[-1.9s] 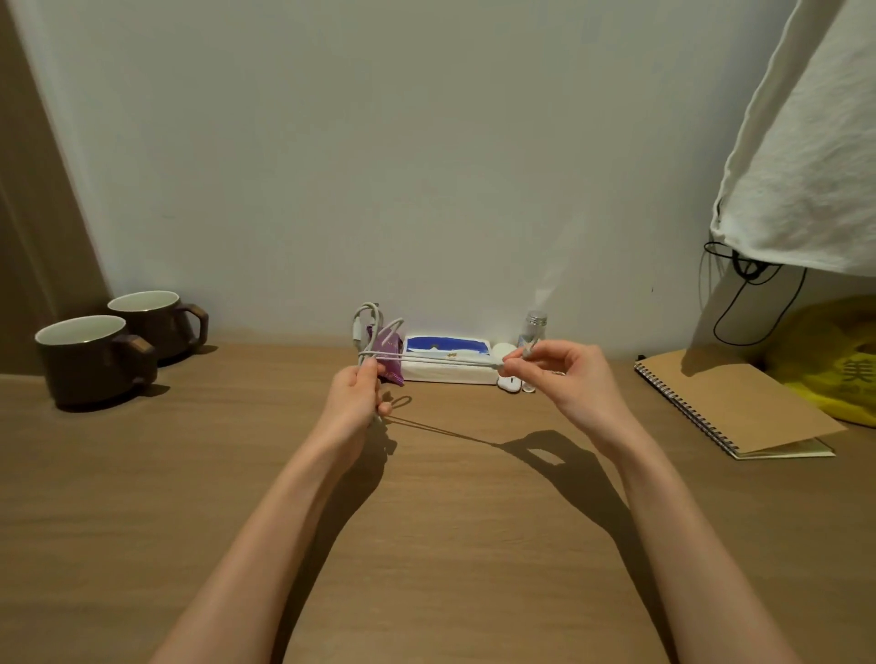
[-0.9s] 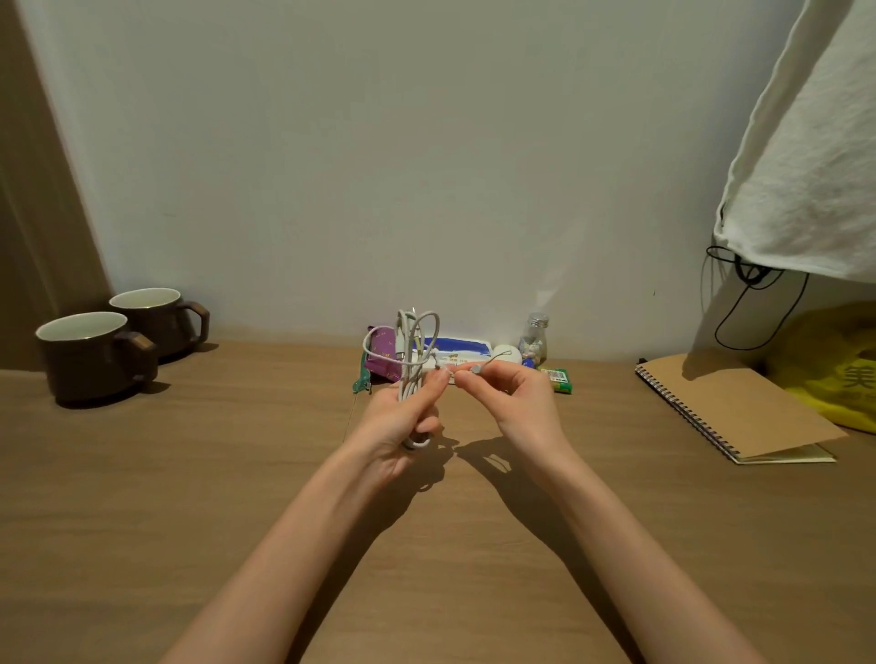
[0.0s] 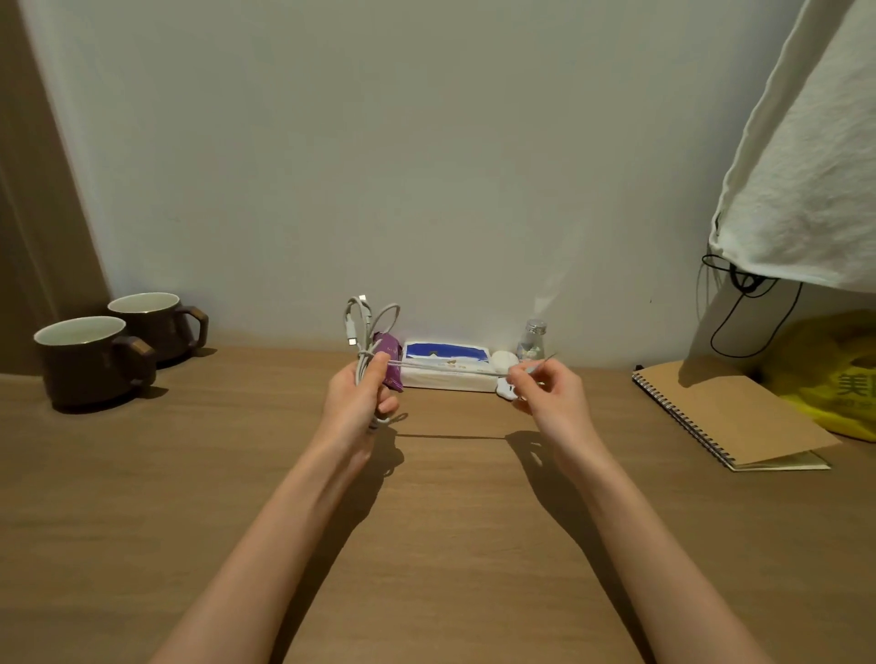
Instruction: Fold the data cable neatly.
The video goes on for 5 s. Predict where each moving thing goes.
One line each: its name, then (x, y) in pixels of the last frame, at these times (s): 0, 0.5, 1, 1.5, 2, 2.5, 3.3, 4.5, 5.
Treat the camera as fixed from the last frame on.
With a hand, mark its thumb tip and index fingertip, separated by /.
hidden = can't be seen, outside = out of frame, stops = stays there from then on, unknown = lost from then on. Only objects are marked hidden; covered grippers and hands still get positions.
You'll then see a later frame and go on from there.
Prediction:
white data cable: (365, 356) (423, 365) (409, 374) (389, 368) (464, 435) (429, 367) (478, 445) (446, 382) (445, 380)
thin white tie string: (452, 367) (447, 387) (439, 394) (437, 395) (471, 406) (459, 375) (480, 427) (448, 385) (446, 382)
left hand: (383, 355)/(388, 369) (441, 370)/(446, 389) (422, 372)/(427, 384) (399, 368)/(405, 386) (466, 446)/(476, 441) (439, 368)/(451, 382) (478, 455)/(495, 451) (450, 380)/(465, 377) (445, 378)/(466, 380)
right hand: (510, 367)/(510, 374) (444, 393)/(433, 407) (448, 398)/(438, 412) (460, 399)/(453, 424) (481, 368)/(477, 382) (484, 380)/(470, 404) (483, 396)/(479, 401) (456, 385)/(459, 378) (456, 383)/(455, 372)

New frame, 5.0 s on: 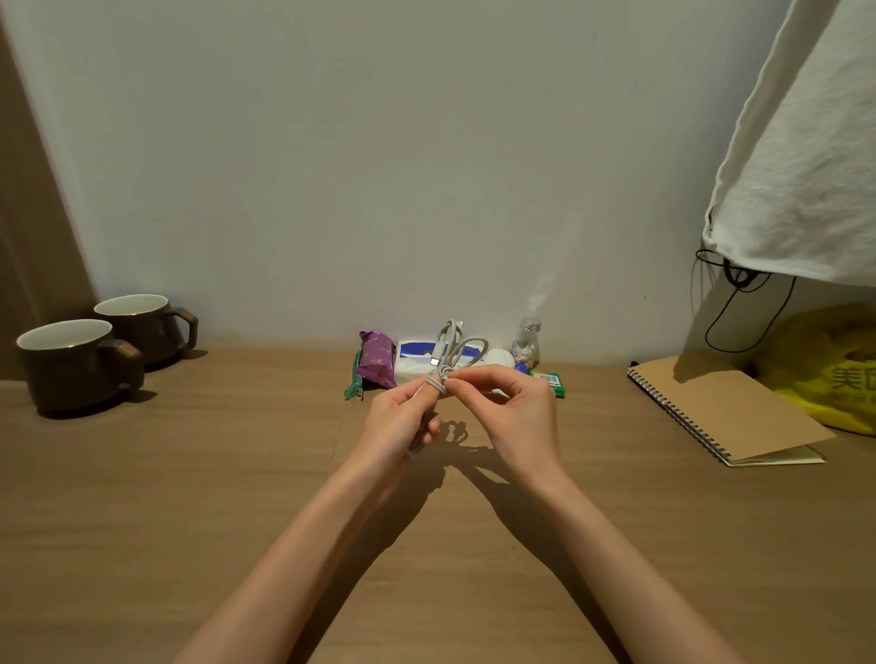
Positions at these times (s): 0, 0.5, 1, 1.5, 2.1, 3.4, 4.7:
white data cable: (438, 379) (443, 377) (449, 381) (443, 385) (420, 378) (407, 371) (432, 394)
left hand: (438, 378)/(459, 379) (443, 376)/(458, 386) (448, 384)/(464, 381) (441, 384)/(462, 388) (410, 377)/(433, 381) (408, 375)/(403, 360) (423, 431)/(396, 394)
right hand: (449, 382)/(449, 372) (447, 390)/(448, 375) (458, 386)/(455, 381) (449, 398)/(443, 375) (443, 390)/(437, 384) (453, 392)/(448, 391) (442, 386)/(440, 389)

